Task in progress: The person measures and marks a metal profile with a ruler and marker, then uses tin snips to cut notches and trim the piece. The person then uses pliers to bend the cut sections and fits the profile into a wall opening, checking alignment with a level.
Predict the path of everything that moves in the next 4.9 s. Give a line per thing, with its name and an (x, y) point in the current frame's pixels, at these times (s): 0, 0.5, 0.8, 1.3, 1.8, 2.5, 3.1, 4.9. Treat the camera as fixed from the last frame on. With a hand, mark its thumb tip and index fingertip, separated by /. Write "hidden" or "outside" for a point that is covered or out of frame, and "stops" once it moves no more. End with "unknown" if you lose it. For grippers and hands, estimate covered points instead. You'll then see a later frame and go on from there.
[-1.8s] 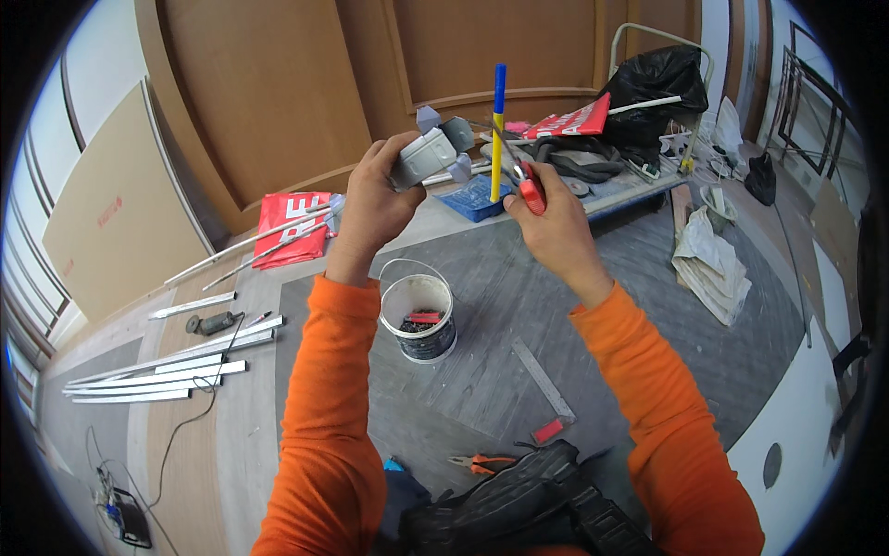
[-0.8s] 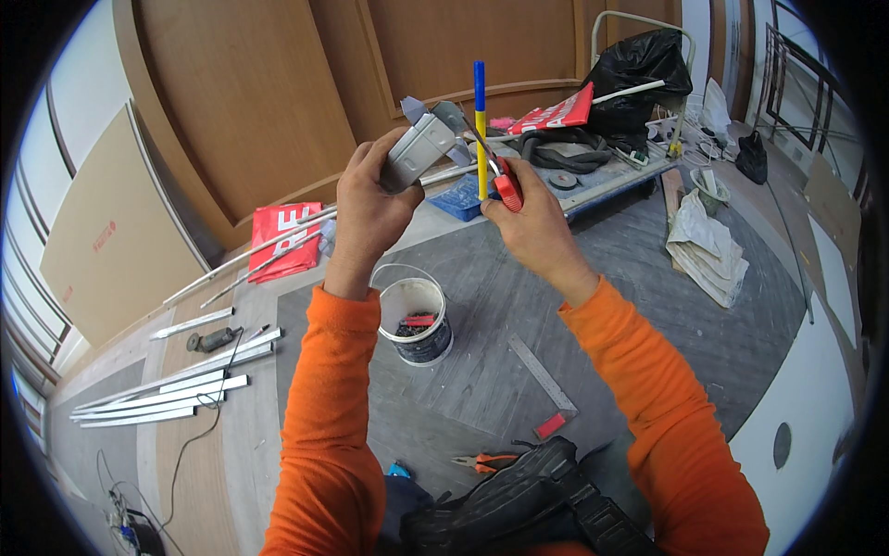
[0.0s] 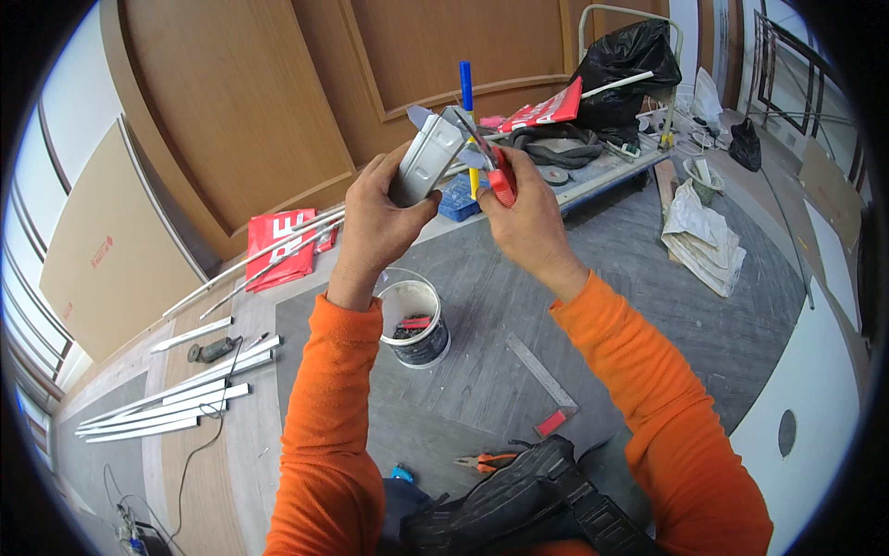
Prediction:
notched silver metal profile: (421, 163) (414, 169) (404, 170) (370, 190) (355, 195) (362, 192) (367, 215) (355, 306)
red-handled tin snips: (495, 167) (497, 177) (493, 177) (491, 186) (485, 198) (463, 202) (487, 183) (479, 414)
left hand: (433, 199)/(417, 150) (420, 199)/(415, 145) (413, 201)/(406, 149) (380, 212)/(394, 155) (365, 217)/(384, 160) (377, 212)/(387, 162) (384, 243)/(402, 207) (296, 207)/(312, 198)
right hand: (482, 188)/(495, 157) (488, 189)/(501, 173) (482, 190)/(495, 176) (479, 204)/(489, 187) (475, 209)/(492, 201) (452, 227)/(461, 219) (482, 220)/(479, 223) (481, 433)/(486, 398)

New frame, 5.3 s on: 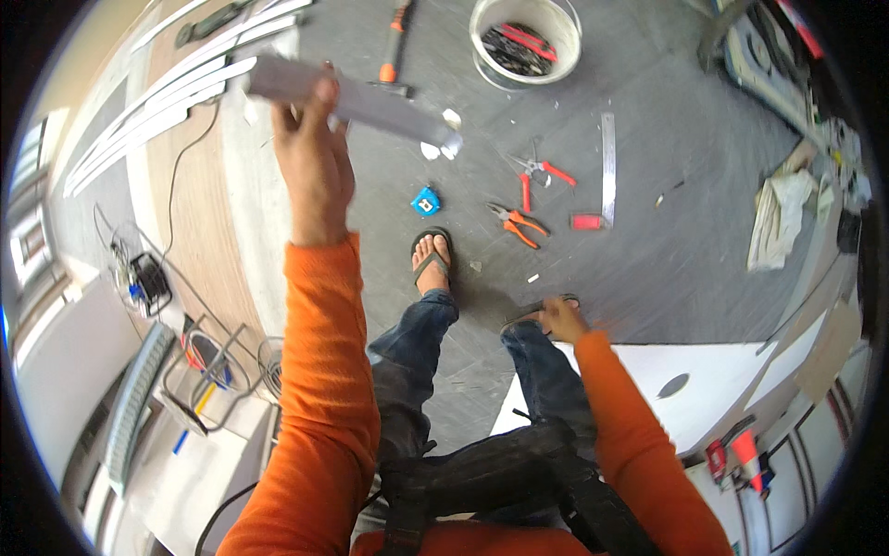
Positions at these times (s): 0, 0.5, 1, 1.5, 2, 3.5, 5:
notched silver metal profile: (354, 103) (185, 402) (158, 550) outside (179, 555) (132, 547) (156, 543)
left hand: (327, 85)/(303, 72) (176, 409)/(166, 383) outside/(161, 549) outside outside outside (147, 531)/(155, 530)
right hand: (537, 316)/(545, 305) (636, 378)/(628, 377) (559, 160)/(567, 168) (140, 253)/(157, 244) (104, 256)/(112, 250) (123, 528)/(124, 544) (142, 533)/(147, 543)

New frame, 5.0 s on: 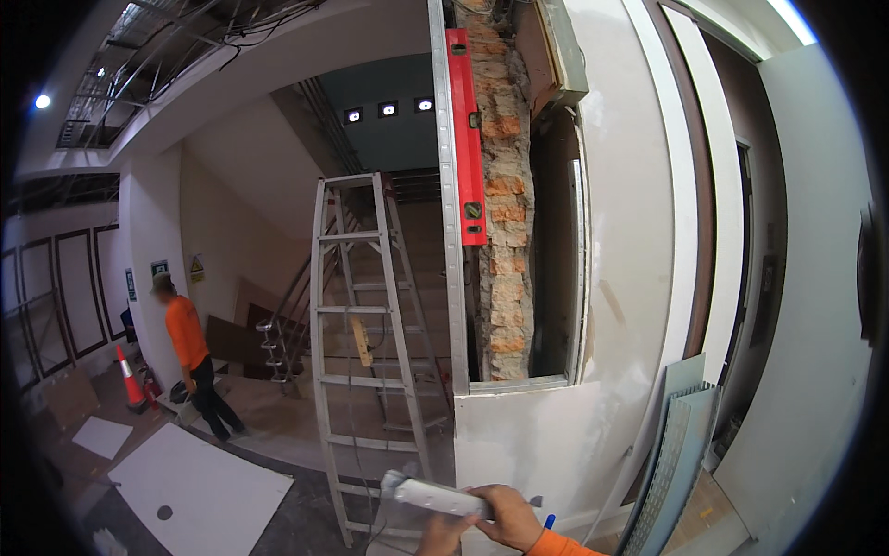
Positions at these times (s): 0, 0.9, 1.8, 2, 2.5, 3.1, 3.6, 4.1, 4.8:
notched silver metal profile: (447, 500) (334, 515) outside outside hidden hidden hidden hidden (351, 521)
red spirit level: (467, 135) (476, 144) (475, 95) (472, 91) (459, 78) (462, 72) (456, 69) (457, 67) (461, 103)
left hand: (473, 511)/(472, 504) (376, 518)/(362, 518) outside outside outside outside outside outside (358, 542)/(343, 536)
right hand: (468, 521)/(469, 491) (456, 219)/(460, 213) (466, 140)/(465, 139) (464, 127)/(464, 129) (447, 119)/(450, 121) (447, 127)/(446, 130) (456, 116)/(467, 127) (482, 127)/(496, 126) (496, 334)/(496, 321)

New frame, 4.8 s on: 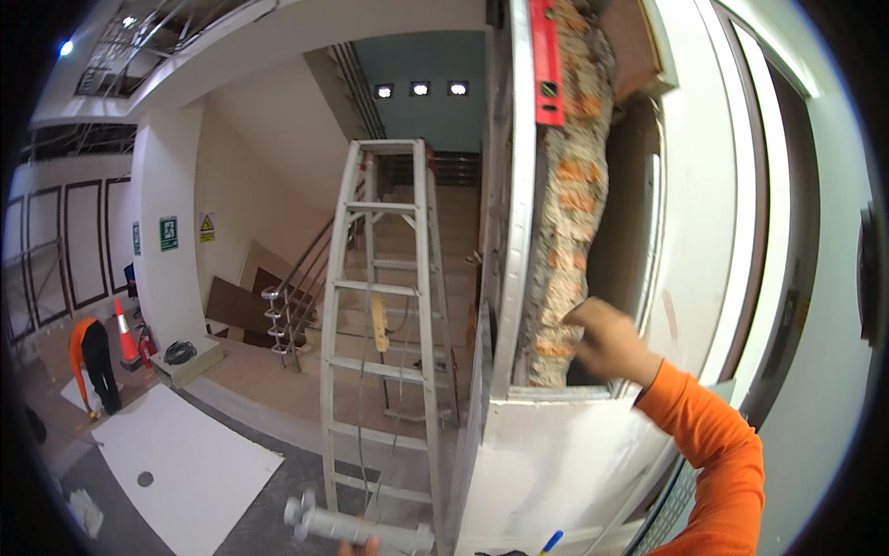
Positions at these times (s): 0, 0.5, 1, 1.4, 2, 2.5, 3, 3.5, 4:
notched silver metal profile: (361, 530) (578, 248) (608, 177) (626, 188) (632, 199) (626, 202) (626, 184) (612, 146) (614, 143)
red spirit level: (546, 42) (546, 42) (546, 42) (546, 42) (538, 68) (536, 48) (516, 46) (511, 45) (533, 66)
left hand: (367, 555)/(350, 544) (586, 248)/(576, 243) (604, 174)/(600, 182) (560, 118)/(538, 129) (536, 116)/(520, 65) (521, 89)/(510, 75) (498, 77)/(488, 70) (512, 49)/(498, 49) (506, 110)/(465, 100)
right hand: (571, 337)/(572, 322) (618, 301)/(600, 295) (634, 183)/(625, 183) (651, 192)/(643, 189) (653, 199)/(641, 195) (649, 203)/(637, 199) (651, 187)/(638, 186) (632, 151)/(622, 153) (638, 148)/(626, 150)

